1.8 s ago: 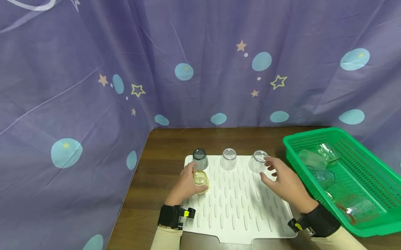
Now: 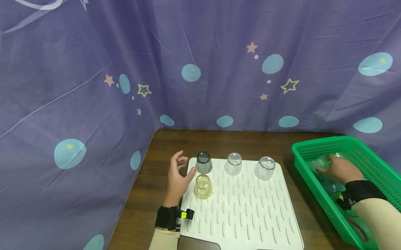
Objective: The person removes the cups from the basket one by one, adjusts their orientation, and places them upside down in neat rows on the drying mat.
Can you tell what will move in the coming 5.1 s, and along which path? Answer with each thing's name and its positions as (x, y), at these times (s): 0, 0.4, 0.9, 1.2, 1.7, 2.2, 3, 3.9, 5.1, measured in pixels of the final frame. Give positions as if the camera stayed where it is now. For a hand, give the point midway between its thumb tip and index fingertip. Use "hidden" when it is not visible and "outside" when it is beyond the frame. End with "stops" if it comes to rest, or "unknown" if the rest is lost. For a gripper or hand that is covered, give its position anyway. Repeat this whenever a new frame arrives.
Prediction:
frosted pale green cup: (321, 165) (322, 166) (322, 168) (325, 168) (336, 163) (318, 163) (278, 174) (244, 192) (235, 189)
left hand: (192, 160) (196, 161) (197, 162) (198, 163) (204, 163) (209, 165) (217, 168) (240, 187) (216, 174)
right hand: (330, 165) (330, 166) (331, 169) (333, 168) (346, 164) (324, 164) (284, 175) (247, 191) (245, 189)

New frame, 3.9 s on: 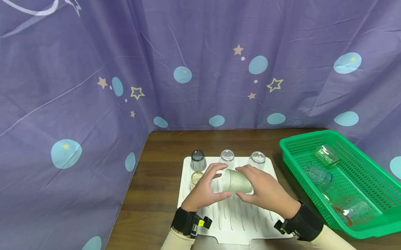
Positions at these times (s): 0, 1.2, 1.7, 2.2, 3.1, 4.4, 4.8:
frosted pale green cup: (237, 182) (229, 181) (230, 184) (229, 182) stops
left hand: (233, 180) (211, 169) (181, 155) (183, 156) stops
right hand: (240, 183) (238, 181) (234, 183) (231, 179) (234, 178) (317, 172) (317, 175)

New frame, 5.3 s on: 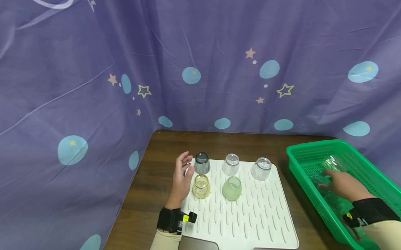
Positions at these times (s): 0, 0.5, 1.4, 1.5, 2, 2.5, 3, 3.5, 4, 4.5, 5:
blue glass cup: (323, 182) (321, 182) (321, 181) (321, 181) (321, 181) (321, 181) (321, 182) (321, 183) (323, 183) (325, 183) (331, 177)
right hand: (326, 183) (326, 183) (326, 182) (326, 182) (326, 183) (326, 183) (325, 183) (326, 184) (324, 185) (330, 182) (339, 174)

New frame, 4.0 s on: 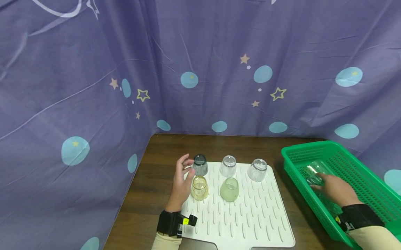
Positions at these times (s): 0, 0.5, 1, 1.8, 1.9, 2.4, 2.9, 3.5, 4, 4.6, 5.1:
blue glass cup: (316, 181) (318, 180) (323, 175) (304, 167) (298, 169) (270, 177) (250, 185) (241, 191) (240, 187) (239, 186) (248, 184)
left hand: (194, 163) (195, 163) (199, 163) (205, 165) (206, 164) (217, 170) (234, 179) (242, 191) (237, 187) (235, 186) (219, 172)
right hand: (318, 183) (323, 181) (331, 173) (308, 168) (302, 169) (273, 177) (254, 185) (247, 189) (257, 189) (256, 188) (261, 186)

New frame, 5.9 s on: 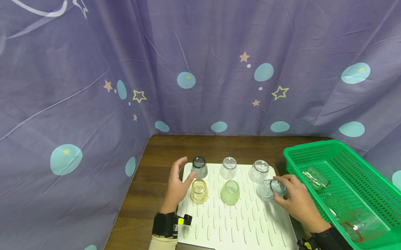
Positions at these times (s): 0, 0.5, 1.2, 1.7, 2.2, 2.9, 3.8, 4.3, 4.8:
clear green faceted glass: (316, 179) (316, 179) (316, 179) (316, 179) (316, 179) (316, 179) (311, 175) stops
right hand: (278, 187) (276, 186) (274, 186) (283, 182) (332, 169) (326, 174) (315, 178) stops

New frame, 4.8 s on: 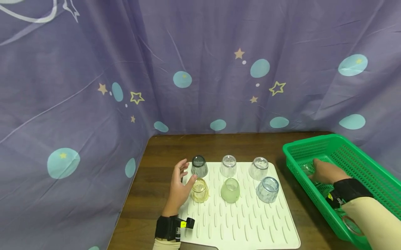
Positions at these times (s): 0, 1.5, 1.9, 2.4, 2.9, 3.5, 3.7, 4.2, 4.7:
clear green faceted glass: (310, 171) (308, 176) (308, 177) (316, 176) (313, 160) (276, 174) (267, 181) (256, 190) (244, 201)
left hand: (194, 168) (200, 171) (201, 172) (202, 172) (205, 173) (207, 173) (206, 174) (205, 177) (219, 186)
right hand: (316, 171) (312, 177) (313, 177) (323, 174) (318, 163) (281, 174) (274, 181) (262, 189) (249, 197)

